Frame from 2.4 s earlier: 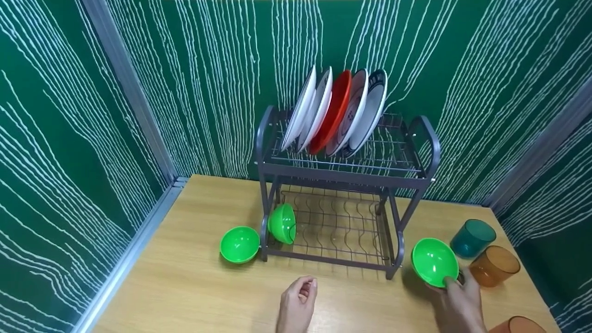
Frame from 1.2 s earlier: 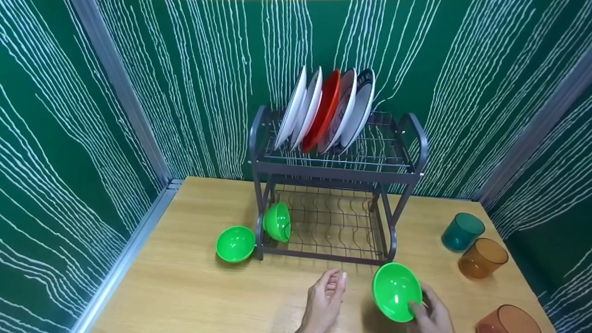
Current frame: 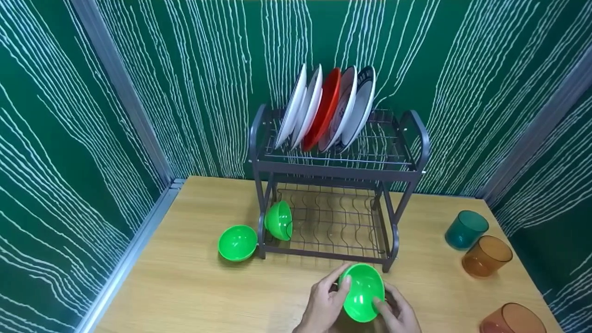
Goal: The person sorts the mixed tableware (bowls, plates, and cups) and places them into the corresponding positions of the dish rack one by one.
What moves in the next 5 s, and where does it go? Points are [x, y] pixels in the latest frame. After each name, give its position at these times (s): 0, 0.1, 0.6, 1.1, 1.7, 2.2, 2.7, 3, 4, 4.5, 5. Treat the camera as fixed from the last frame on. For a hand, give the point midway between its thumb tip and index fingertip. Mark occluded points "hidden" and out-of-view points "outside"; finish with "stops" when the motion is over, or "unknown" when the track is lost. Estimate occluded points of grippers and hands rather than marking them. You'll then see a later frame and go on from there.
green plastic bowl: [362, 292] [358, 289] [340, 271] [318, 246] [304, 222] [301, 217] [302, 218] [300, 217] [296, 216] [295, 218] [294, 221]
left hand: [360, 267] [357, 264] [345, 252] [327, 234] [319, 216] [319, 215] [320, 217] [319, 212] [311, 213] [309, 218] [302, 227]
right hand: [386, 286] [386, 287] [386, 293] [386, 299] [387, 303] [392, 308] [396, 308] [397, 310] [395, 313] [394, 312] [390, 309]

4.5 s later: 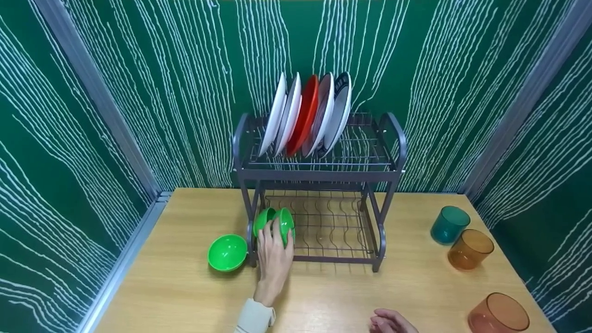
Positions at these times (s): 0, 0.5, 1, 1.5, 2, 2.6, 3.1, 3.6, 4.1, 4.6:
green plastic bowl: [228, 253] [228, 253] [228, 253] [228, 253] [227, 252] [227, 253] [220, 257] [219, 267] [236, 278] [267, 284]
left hand: [297, 222] [290, 232] [276, 244] [245, 250] [228, 257] [224, 260] [217, 267] [214, 277] [229, 282] [259, 283]
right hand: [385, 310] [381, 307] [376, 306] [374, 307] [375, 308] [373, 312] [374, 313] [373, 313] [370, 310] [360, 298]

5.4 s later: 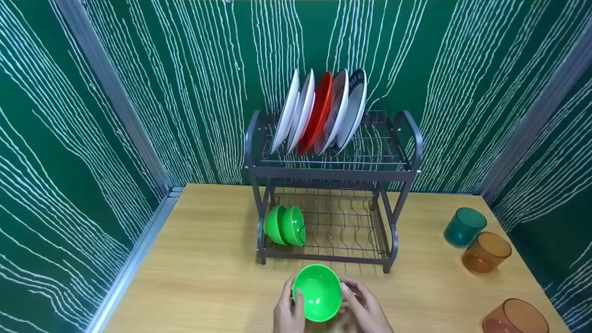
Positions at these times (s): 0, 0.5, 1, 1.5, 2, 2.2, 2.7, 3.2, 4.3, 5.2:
green plastic bowl: [317, 292] [330, 296] [330, 286] [326, 274] [324, 261] [325, 258] [323, 241] [316, 226] [306, 225] [305, 225]
left hand: [310, 280] [337, 285] [342, 285] [339, 274] [334, 266] [333, 263] [329, 256] [331, 264] [303, 255] [267, 226]
right hand: [354, 279] [354, 272] [347, 268] [343, 256] [339, 249] [339, 246] [337, 233] [331, 218] [317, 221] [313, 218]

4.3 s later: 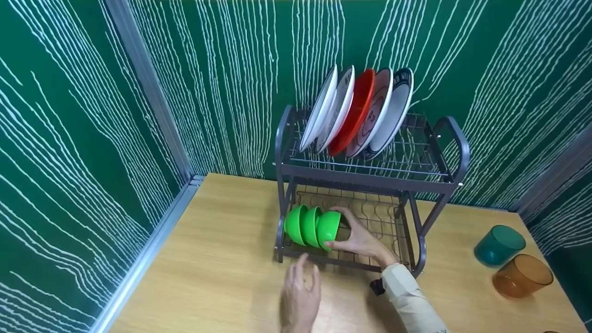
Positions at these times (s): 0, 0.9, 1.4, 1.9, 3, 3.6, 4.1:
left hand: [324, 260] [289, 225] [292, 231] stops
right hand: [341, 225] [336, 222] [347, 225] [355, 234] [392, 257] [423, 273] [462, 282]

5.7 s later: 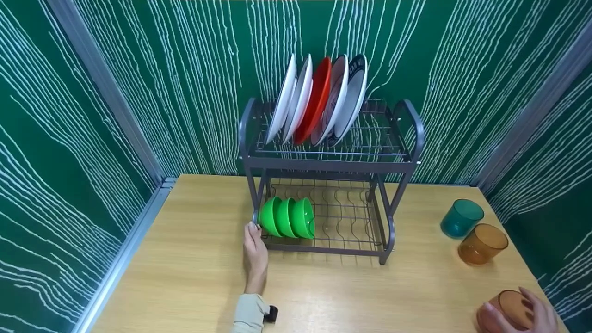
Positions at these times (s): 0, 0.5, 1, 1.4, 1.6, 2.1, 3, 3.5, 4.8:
translucent pinkish-orange cup: [505, 314] [500, 310] [480, 303] [463, 296] [451, 294] [424, 287] [389, 285] [376, 285] [367, 283]
left hand: [268, 226] [269, 226] [269, 226] [265, 229] [266, 233] [295, 243] [363, 270] [379, 286] [372, 274]
right hand: [515, 293] [510, 293] [491, 282] [469, 277] [456, 274] [432, 269] [394, 271] [382, 273] [389, 278]

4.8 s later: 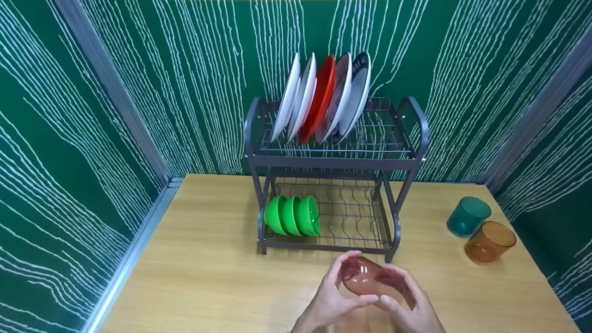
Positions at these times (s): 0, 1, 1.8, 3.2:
translucent pinkish-orange cup: [372, 280] [369, 259] [328, 199] hidden
left hand: [377, 271] [391, 256] [348, 192] [320, 155]
right hand: [394, 275] [379, 269] [408, 273] [479, 273]

